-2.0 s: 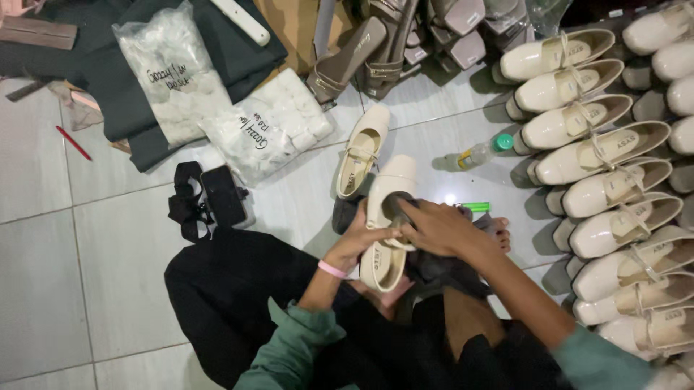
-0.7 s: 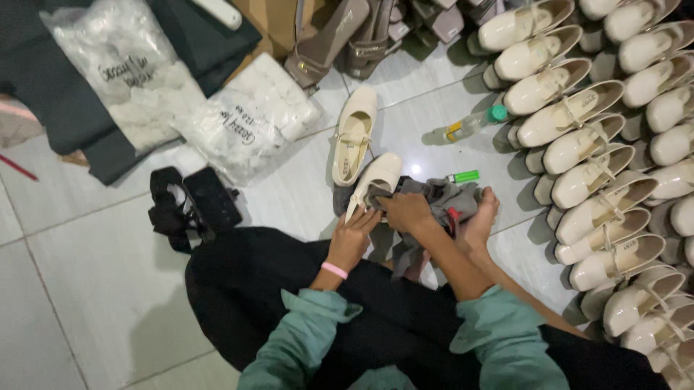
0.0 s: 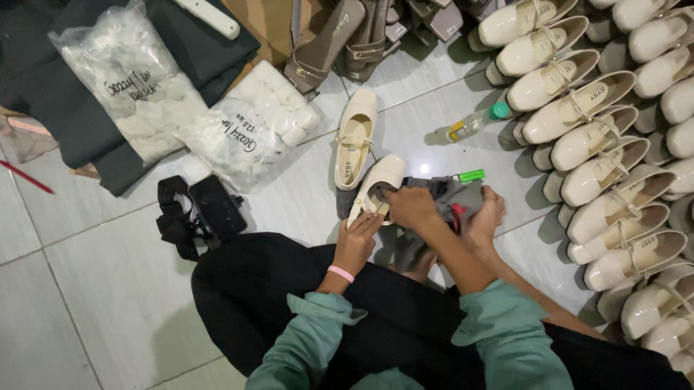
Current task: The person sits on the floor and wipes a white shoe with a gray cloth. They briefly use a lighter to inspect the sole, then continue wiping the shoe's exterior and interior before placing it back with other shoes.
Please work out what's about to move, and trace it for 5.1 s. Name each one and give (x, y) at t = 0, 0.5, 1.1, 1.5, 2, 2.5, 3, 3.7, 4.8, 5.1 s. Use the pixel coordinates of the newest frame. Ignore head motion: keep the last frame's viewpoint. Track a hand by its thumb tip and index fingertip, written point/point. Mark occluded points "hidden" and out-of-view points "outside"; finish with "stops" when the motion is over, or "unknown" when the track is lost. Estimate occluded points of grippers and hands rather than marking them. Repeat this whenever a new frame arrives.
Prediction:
white strapped shoe: (376, 188) (374, 188) (381, 190) (380, 192) (381, 188) (380, 188) (382, 199) (377, 198) (401, 223) (417, 232)
gray cloth with red print: (432, 212) (429, 211) (436, 212) (433, 207) (437, 206) (437, 205) (439, 210) (435, 212) (452, 193) (458, 191)
small clear bottle with green cap: (477, 122) (477, 122) (477, 122) (477, 122) (477, 122) (477, 122) (477, 122) (477, 122) (477, 122) (491, 127)
left hand: (369, 237)/(381, 217) (371, 234)/(380, 216) (372, 232)/(383, 216) (373, 239)/(384, 218) (375, 241)/(375, 226) (374, 237)/(375, 224) (381, 248)/(380, 230) (376, 248)/(374, 231) (388, 277)/(389, 262) (398, 290)/(404, 281)
right hand: (390, 209)/(384, 197) (390, 213)/(386, 198) (391, 213)/(388, 195) (393, 214)/(386, 196) (393, 211)/(379, 203) (396, 214)/(386, 205) (402, 212)/(393, 201) (385, 204)/(378, 191) (474, 137)/(504, 133) (477, 129)/(511, 126)

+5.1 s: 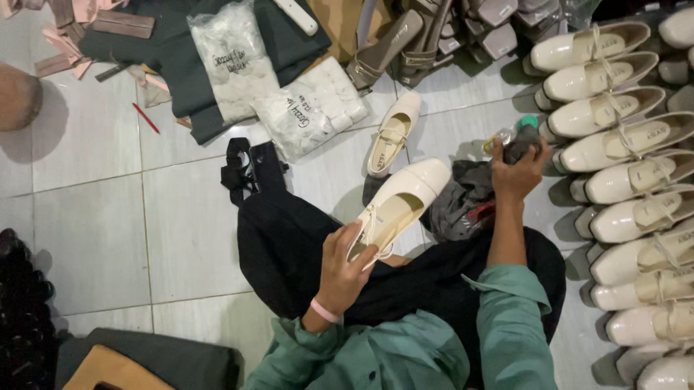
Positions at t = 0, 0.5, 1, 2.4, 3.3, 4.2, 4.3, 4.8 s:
white strapped shoe: (397, 208) (395, 223) (393, 225) (350, 204) (338, 204) (344, 202) (354, 205) (353, 203)
gray cloth with red print: (466, 195) (464, 195) (481, 191) (452, 193) (390, 242) (389, 241) (395, 222) (404, 235)
small clear bottle with green cap: (506, 136) (508, 139) (528, 153) (476, 134) stops
left hand: (370, 257)/(373, 245) (382, 283)/(363, 252) (376, 294)/(358, 259) (358, 283)/(314, 216) (295, 256)/(325, 226) (286, 268)/(354, 249) (290, 269)/(357, 251) (287, 258)/(335, 230)
right hand: (495, 138)/(530, 140) (506, 134)/(523, 141) (573, 170)/(578, 174) (475, 168)/(483, 169) (395, 292)/(384, 280) (398, 281)/(390, 268) (403, 266)/(394, 254) (399, 285)/(390, 273)

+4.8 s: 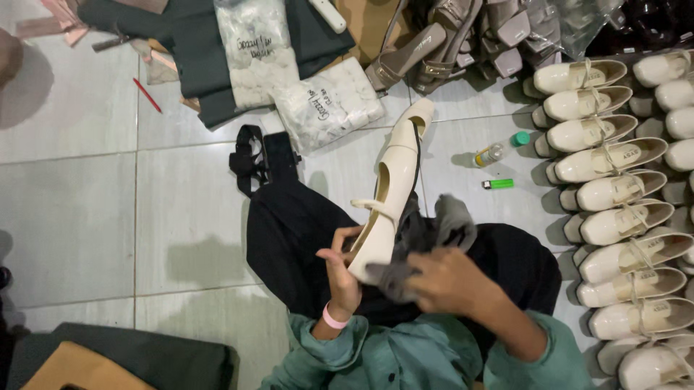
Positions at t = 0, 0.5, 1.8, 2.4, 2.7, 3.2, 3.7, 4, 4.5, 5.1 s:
white strapped shoe: (388, 204) (384, 202) (367, 246) (364, 243) (368, 244) (373, 244) (379, 243) (387, 246) (384, 247) (379, 253)
gray cloth with red print: (432, 238) (423, 248) (420, 238) (419, 238) (417, 239) (419, 238) (424, 230) stops
left hand: (322, 252)/(364, 229) (327, 253)/(361, 230) (372, 286)/(366, 230) (378, 283)/(363, 260) (381, 287)/(367, 267) (383, 288)/(367, 267) (397, 259)/(368, 210) (397, 260)/(385, 209) (393, 264)/(372, 216) (396, 247)/(386, 204)
right hand: (424, 287)/(417, 275) (427, 297)/(425, 289) (376, 238)/(390, 224) (398, 254)/(394, 238) (398, 257)/(386, 244) (401, 267)/(395, 262) (409, 253)/(401, 240) (412, 241)/(411, 223) (412, 237)/(417, 229) (404, 238)/(404, 222)

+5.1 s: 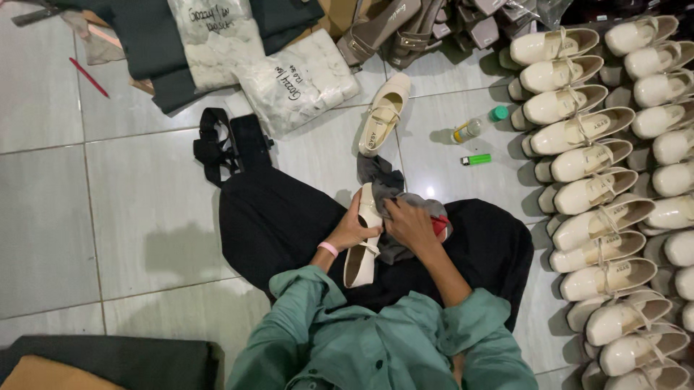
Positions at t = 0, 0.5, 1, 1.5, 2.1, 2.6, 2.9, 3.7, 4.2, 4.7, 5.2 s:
gray cloth with red print: (410, 210) (411, 206) (411, 209) (445, 187) (437, 192) (441, 183) (439, 192) (416, 192) stops
small clear bottle with green cap: (477, 126) (477, 126) (477, 126) (477, 126) (477, 134) (522, 143) (480, 138) (459, 130) stops
left hand: (380, 229)/(368, 185) (381, 230)/(370, 187) (381, 234)/(371, 191) (385, 239)/(370, 192) (391, 234)/(363, 189) (393, 230)/(353, 188) (383, 232)/(363, 192) stops
right hand: (388, 219)/(387, 202) (390, 225)/(388, 208) (406, 234)/(401, 222) (490, 125)/(521, 124) (483, 128)/(510, 135) (520, 152)/(503, 145) (512, 137)/(540, 151) (390, 224)/(395, 212) stops

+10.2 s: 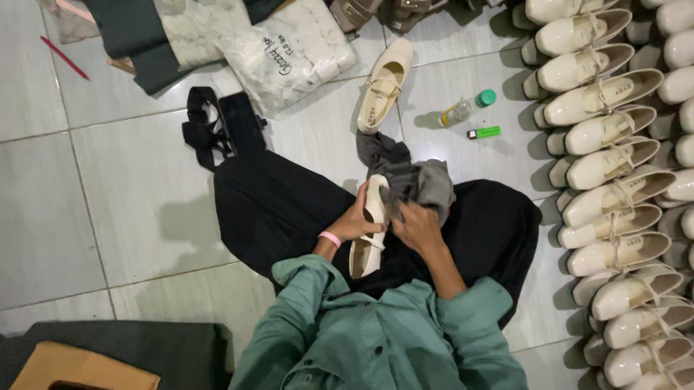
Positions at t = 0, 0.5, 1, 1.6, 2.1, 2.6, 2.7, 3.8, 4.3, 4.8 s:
left hand: (384, 229)/(373, 180) (383, 227)/(370, 178) (380, 227)/(369, 179) (385, 230)/(371, 179) (382, 228)/(371, 178) (381, 227)/(371, 179) (382, 228)/(370, 179) (385, 228)/(369, 173) (390, 232)/(360, 175) (384, 230)/(371, 174)

